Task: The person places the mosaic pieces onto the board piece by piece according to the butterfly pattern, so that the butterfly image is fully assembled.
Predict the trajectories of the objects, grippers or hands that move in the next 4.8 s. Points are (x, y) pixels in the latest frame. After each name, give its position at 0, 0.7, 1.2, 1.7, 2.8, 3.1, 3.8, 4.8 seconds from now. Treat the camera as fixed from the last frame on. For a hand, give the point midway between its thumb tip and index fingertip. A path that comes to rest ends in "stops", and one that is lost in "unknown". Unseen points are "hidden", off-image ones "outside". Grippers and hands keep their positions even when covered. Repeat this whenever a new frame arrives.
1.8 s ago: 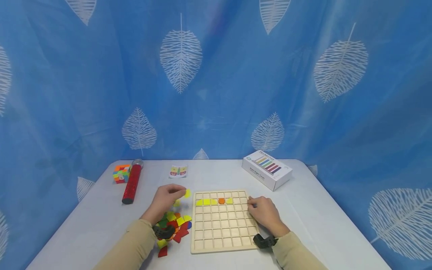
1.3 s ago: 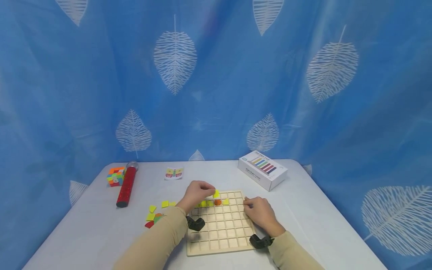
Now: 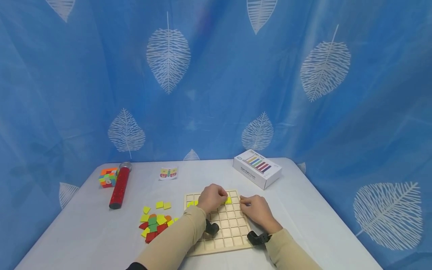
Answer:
yellow mosaic tile: (146, 209) (146, 209) (146, 209) (146, 209) (146, 208) (147, 206) (149, 200) (204, 191)
left hand: (228, 199) (220, 193) (153, 194) (144, 202) (148, 210) (146, 209) (149, 200) (202, 190)

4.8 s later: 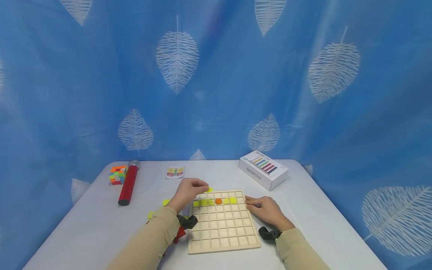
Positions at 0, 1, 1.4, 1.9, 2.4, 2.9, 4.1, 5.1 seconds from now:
yellow mosaic tile: (210, 190) (241, 199) stops
yellow square tile: (166, 202) (166, 202) (166, 202) (166, 202) (166, 202) (167, 202) (187, 205) (196, 210)
left hand: (208, 189) (241, 198) (241, 200) (232, 198) (160, 198) (163, 202) (187, 202) (191, 204)

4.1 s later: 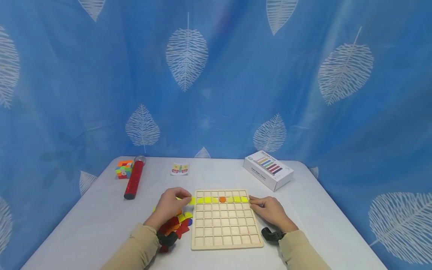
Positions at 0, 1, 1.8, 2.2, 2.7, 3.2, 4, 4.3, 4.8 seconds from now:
yellow square tile: (192, 201) (200, 207) stops
orange round tile: (178, 211) (178, 211) (178, 211) (179, 211) (180, 209) (201, 206) (208, 206) stops
left hand: (192, 199) (195, 201) (178, 212) (180, 213) (180, 209) (202, 206) (208, 207) stops

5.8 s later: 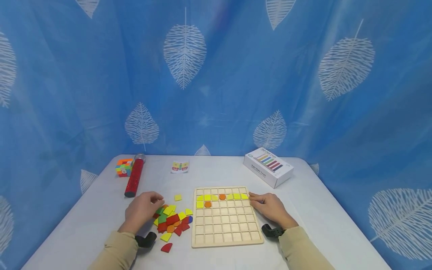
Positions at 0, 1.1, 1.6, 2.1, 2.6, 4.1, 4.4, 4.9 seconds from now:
yellow square tile: (167, 211) (167, 212) (167, 211) (167, 209) (181, 206) (215, 204) stops
left hand: (165, 203) (170, 214) (169, 214) (168, 214) (181, 204) (216, 204) (217, 205) (215, 202)

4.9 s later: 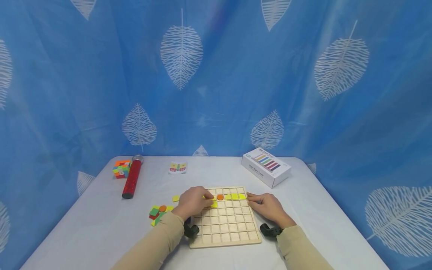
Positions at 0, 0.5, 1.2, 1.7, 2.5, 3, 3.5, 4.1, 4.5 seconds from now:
green square tile: (155, 212) (155, 212) (155, 209) (176, 202) (223, 205) stops
left hand: (212, 202) (157, 205) (155, 213) (176, 206) (222, 207) (222, 207) (219, 206) (166, 198) (174, 199)

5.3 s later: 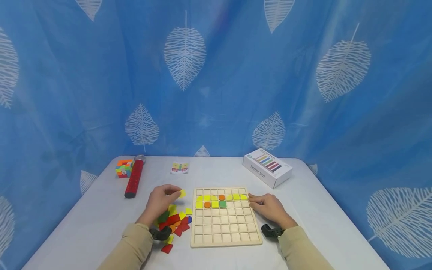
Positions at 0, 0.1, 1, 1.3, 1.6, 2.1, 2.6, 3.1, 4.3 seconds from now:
yellow square tile: (182, 194) (187, 195) (229, 201) (231, 202) stops
left hand: (182, 194) (187, 194) (229, 200) (230, 201) (231, 203) (229, 203) (168, 204) (166, 210) (171, 203)

